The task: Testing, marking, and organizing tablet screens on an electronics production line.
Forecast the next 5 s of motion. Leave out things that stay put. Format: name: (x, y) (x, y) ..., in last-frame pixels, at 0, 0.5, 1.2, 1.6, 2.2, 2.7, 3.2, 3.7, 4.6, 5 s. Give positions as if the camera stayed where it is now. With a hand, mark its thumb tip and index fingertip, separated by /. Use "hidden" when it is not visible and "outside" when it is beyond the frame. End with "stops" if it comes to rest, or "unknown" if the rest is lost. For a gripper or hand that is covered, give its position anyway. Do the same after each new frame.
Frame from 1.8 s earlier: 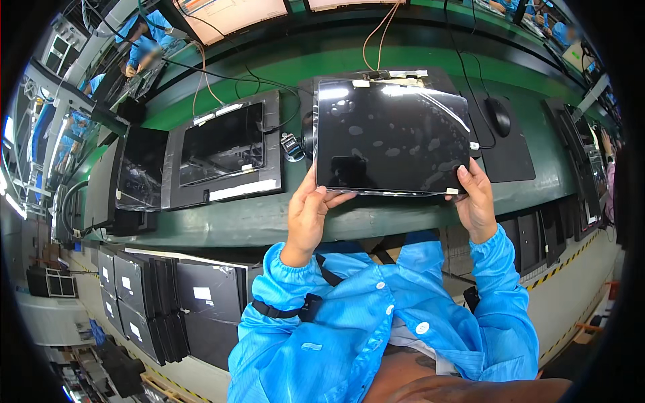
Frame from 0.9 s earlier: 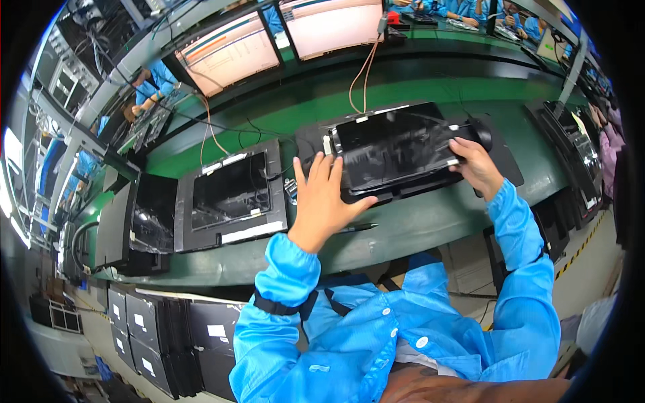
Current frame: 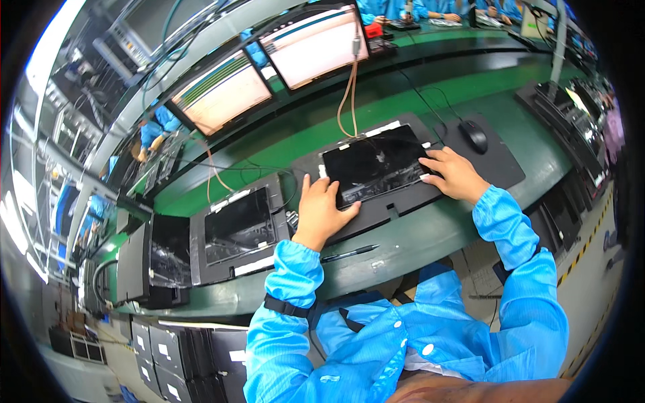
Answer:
film-covered black tablet: (239, 226) (239, 226) (242, 225) (270, 306) (283, 306) (264, 345) (257, 402) (252, 400) (243, 395) (243, 395)
film-covered black tablet: hidden hidden hidden hidden hidden hidden hidden (593, 138) (365, 231) (261, 323)
black pen: (350, 253) (350, 253) (350, 253) (338, 251) (334, 322) (351, 292) (345, 261) (350, 254) stops
black cable with black plug: (280, 209) (280, 209) hidden hidden hidden hidden hidden hidden hidden (287, 195)
left hand: (356, 206)/(336, 183) (286, 233)/(261, 207) (224, 263)/(220, 253) (234, 327)/(243, 311) (275, 325)/(272, 311) (253, 362)/(250, 350) (252, 389)/(253, 384) (291, 339)/(288, 339) (301, 252)/(333, 230) (235, 339)/(237, 324)
right hand: (426, 181)/(423, 162) (329, 191)/(328, 179) (302, 225)/(300, 213) (359, 248)/(355, 234) (318, 330)/(312, 325) (340, 280)/(330, 272) (367, 261)/(358, 244) (573, 147)/(582, 134) (444, 233)/(436, 234) (299, 206)/(295, 202)

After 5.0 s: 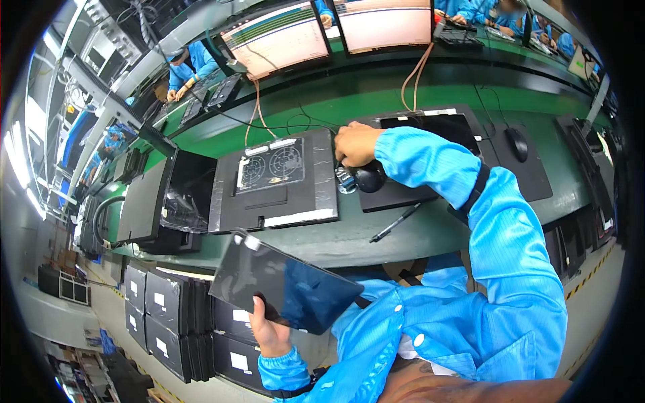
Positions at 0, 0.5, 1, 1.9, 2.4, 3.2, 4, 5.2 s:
film-covered black tablet: (284, 283) (301, 278) (312, 273) (317, 276) (326, 283) (335, 289) (340, 284) (274, 172)
black computer mouse: (369, 177) (365, 170) (368, 164) (367, 165) (368, 171) stops
black cable with black plug: (338, 151) (338, 162) (338, 162) (338, 162) (341, 161) (335, 255) (344, 254) hidden
left hand: (253, 298)/(256, 281) (280, 293)/(277, 276) (291, 288)/(289, 269) (298, 289)/(294, 274) (312, 299)/(313, 297) (323, 303)/(320, 299) (325, 297)/(320, 286) (229, 204)/(201, 195)
right hand: (347, 166)/(342, 161) (359, 170)/(360, 145) (362, 178)/(362, 152) (361, 176)/(361, 150) (350, 167)/(346, 161) (350, 255)/(336, 251) (364, 251)/(347, 254) (313, 201)/(305, 175)

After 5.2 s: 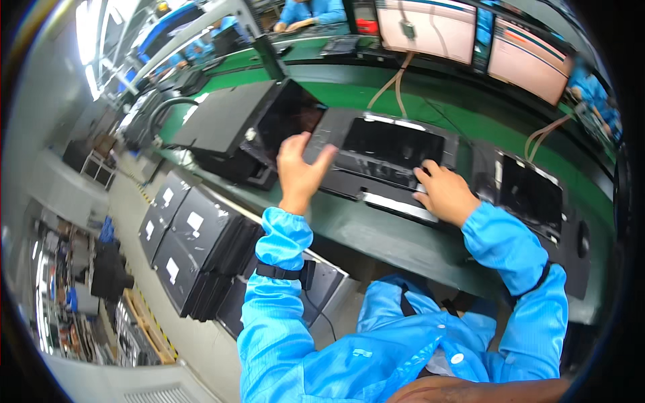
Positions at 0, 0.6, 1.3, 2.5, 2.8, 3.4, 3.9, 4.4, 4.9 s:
film-covered black tablet: (530, 195) (530, 195) (530, 195) (530, 195) (530, 195) (530, 195) (530, 195) (531, 202) (484, 146)
dark gray foam sheet: (224, 118) (230, 109) (216, 255) (273, 312) (273, 303) (285, 303) (314, 307) stops
black cable with white plug: (567, 219) (567, 219) (567, 219) (567, 219) (567, 219) (567, 219) (567, 219) (558, 215) (578, 257)
left hand: (331, 159)/(302, 134) (213, 113)/(207, 128) (273, 282)/(275, 275) (326, 311)/(295, 288) (318, 309)/(284, 288) (318, 311)/(284, 284) (489, 280)/(502, 250) (525, 243)/(534, 201) (493, 210)/(497, 197)
right hand: (420, 198)/(422, 169) (427, 236)/(430, 206) (396, 315)/(393, 297) (425, 327)/(424, 314) (427, 327)/(427, 313) (434, 327)/(433, 316) (553, 241)/(554, 235) (560, 221)/(560, 214) (554, 242)/(561, 227)

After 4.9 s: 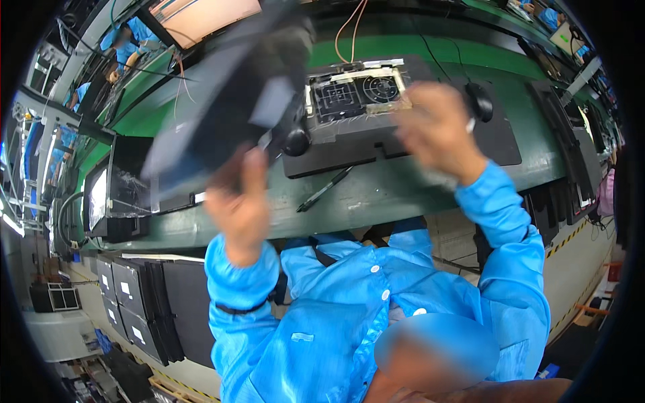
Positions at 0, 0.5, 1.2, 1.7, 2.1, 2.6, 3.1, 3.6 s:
film-covered black tablet: (230, 101) (230, 233) (230, 247) (197, 292) hidden hidden hidden hidden
black pen: (324, 188) (325, 221) (332, 218) (349, 182) stops
black cable with white plug: (470, 125) (449, 158) stops
left hand: (258, 157)/(256, 142) (237, 254)/(228, 236) (240, 266)/(229, 250) (192, 310)/(186, 301) (213, 252)/(213, 257) (405, 214)/(396, 214) (397, 208)/(389, 210) (401, 208)/(394, 209)
right hand: (409, 128)/(404, 108) (303, 229)/(297, 217) (300, 215)/(291, 199) (375, 189)/(376, 170) (476, 103)/(486, 87) (464, 104)/(472, 91) (540, 179)/(542, 182) (531, 234)/(544, 222)

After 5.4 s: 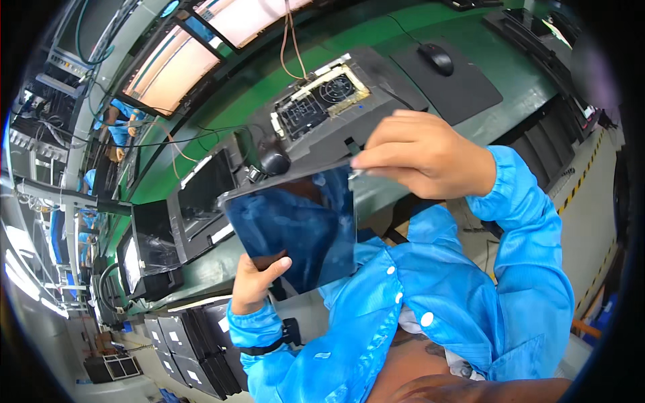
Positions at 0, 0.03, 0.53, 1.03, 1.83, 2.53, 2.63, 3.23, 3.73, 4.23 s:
film-covered black tablet: (294, 230) (300, 233) (321, 239) (333, 234) (331, 98) (328, 101) (331, 102) (330, 102) (329, 102) (331, 96)
black cable with white plug: (357, 171) (353, 177) (342, 195) (357, 173) (386, 69) stops
left hand: (287, 261)/(284, 241) (289, 262)/(287, 246) (302, 272)/(298, 265) (313, 251)/(308, 247) (313, 153)/(276, 116) (309, 162)/(284, 123) (309, 161)/(283, 123) (313, 163)/(286, 121) (312, 164)/(285, 122) (307, 215)/(305, 219)
right hand: (377, 171)/(368, 161) (373, 175)/(364, 166) (356, 194)/(345, 189) (376, 184)/(382, 178) (375, 79)/(375, 83) (388, 111)/(373, 98) (395, 110)/(375, 98) (388, 112)/(374, 95) (382, 113)/(373, 94) (412, 13)/(424, 22)

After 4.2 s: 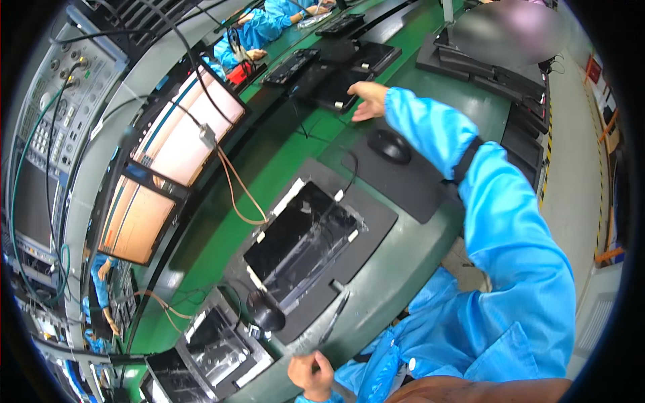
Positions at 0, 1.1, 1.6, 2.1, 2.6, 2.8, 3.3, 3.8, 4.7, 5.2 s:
film-covered black tablet: (217, 346) (217, 346) (217, 346) (217, 346) (217, 346) (217, 346) (215, 352) outside outside hidden
black tray holding two tablets: (345, 76) (435, 114) (456, 122) (451, 103) (444, 104) (458, 112) stops
left hand: (317, 353)/(316, 358) (311, 346)/(311, 353) (308, 346)/(309, 352) (313, 346)/(311, 351) (320, 342)/(312, 342) (322, 345)/(302, 339) (255, 350)/(219, 346) outside outside (294, 355)/(266, 351)
right hand: (347, 93)/(360, 95) (491, 96)/(485, 100) (511, 130)/(499, 134) (501, 113)/(497, 118) (483, 116)/(484, 105) (370, 262)/(362, 255) (236, 316)/(233, 308) (230, 301)/(212, 286) (266, 320)/(249, 300) (264, 315)/(246, 294)

